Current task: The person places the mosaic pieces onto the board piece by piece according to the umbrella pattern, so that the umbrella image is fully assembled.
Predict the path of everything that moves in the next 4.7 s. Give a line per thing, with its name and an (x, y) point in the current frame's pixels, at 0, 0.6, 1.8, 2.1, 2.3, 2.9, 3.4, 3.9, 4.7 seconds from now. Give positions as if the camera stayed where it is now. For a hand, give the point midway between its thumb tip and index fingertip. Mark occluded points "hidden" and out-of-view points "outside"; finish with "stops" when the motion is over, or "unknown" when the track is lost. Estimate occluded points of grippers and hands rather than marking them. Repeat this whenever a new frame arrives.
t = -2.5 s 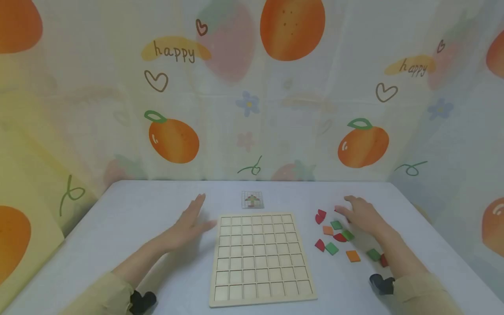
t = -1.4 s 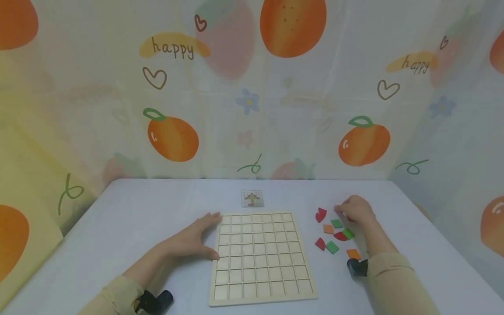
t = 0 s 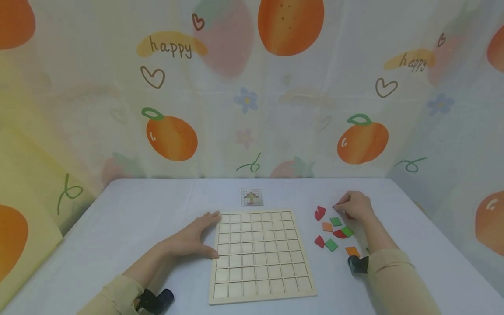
small red triangle tile: (335, 207) (321, 194) (261, 202) (255, 215) (254, 220) (258, 226) stops
right hand: (332, 207) (318, 193) (258, 201) (252, 212) (251, 216) (252, 220) (252, 222) (252, 223) (256, 212)

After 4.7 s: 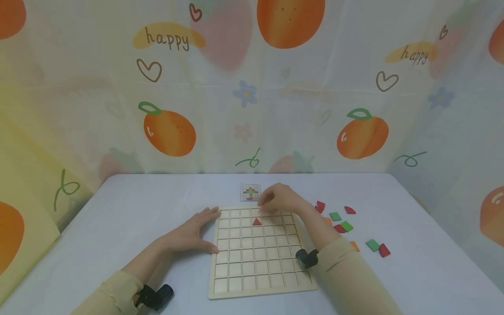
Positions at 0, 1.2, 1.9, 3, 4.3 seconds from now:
red quarter-circle tile: (320, 205) (320, 205) (320, 204) (319, 201) (292, 196)
right hand: (256, 208) (314, 197) (316, 204) (314, 203) (288, 194)

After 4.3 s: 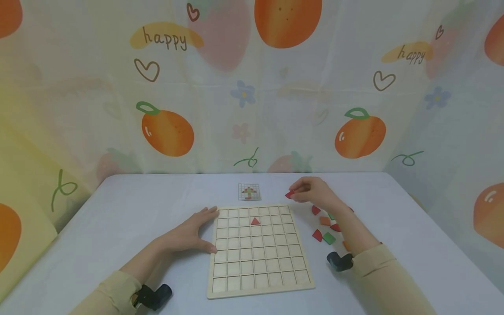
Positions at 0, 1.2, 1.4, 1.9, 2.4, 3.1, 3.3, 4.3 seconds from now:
red quarter-circle tile: (290, 195) (269, 228) stops
right hand: (286, 193) (261, 222) (261, 224) (259, 225) (259, 226) (260, 221) (268, 213) (323, 195)

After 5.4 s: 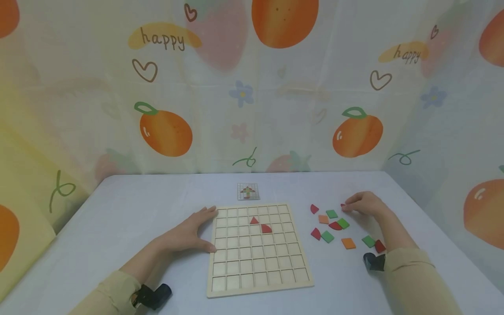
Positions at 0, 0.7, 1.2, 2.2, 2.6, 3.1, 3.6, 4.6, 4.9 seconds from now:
red quarter-circle tile: (345, 207) (346, 207) (346, 204) (300, 204) (286, 215) (280, 230) (281, 236) stops
right hand: (340, 206) (341, 209) (339, 202) (293, 201) (280, 212) (272, 227) (272, 232) stops

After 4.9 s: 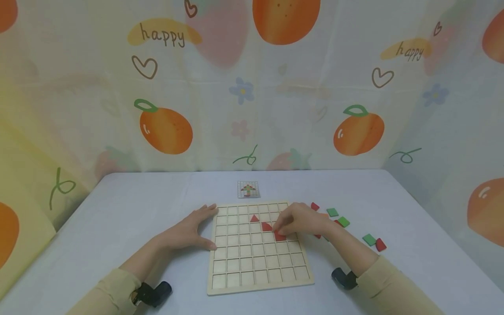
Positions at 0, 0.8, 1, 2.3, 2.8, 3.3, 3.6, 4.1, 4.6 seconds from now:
green square tile: (332, 212) (332, 212) (332, 212) (332, 212) (332, 212) (332, 211) (330, 209) (310, 202) (280, 207)
right hand: (271, 231) (296, 203) (302, 201) (325, 209) (325, 212) (325, 212) (322, 207) (306, 199) (276, 205)

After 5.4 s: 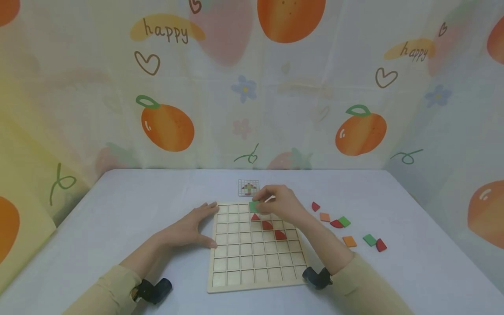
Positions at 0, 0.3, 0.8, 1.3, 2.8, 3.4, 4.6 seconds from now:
green square tile: (254, 207) (255, 217) (256, 223) stops
right hand: (250, 205) (251, 214) (251, 219) (252, 222) (283, 200) (319, 198) (338, 221)

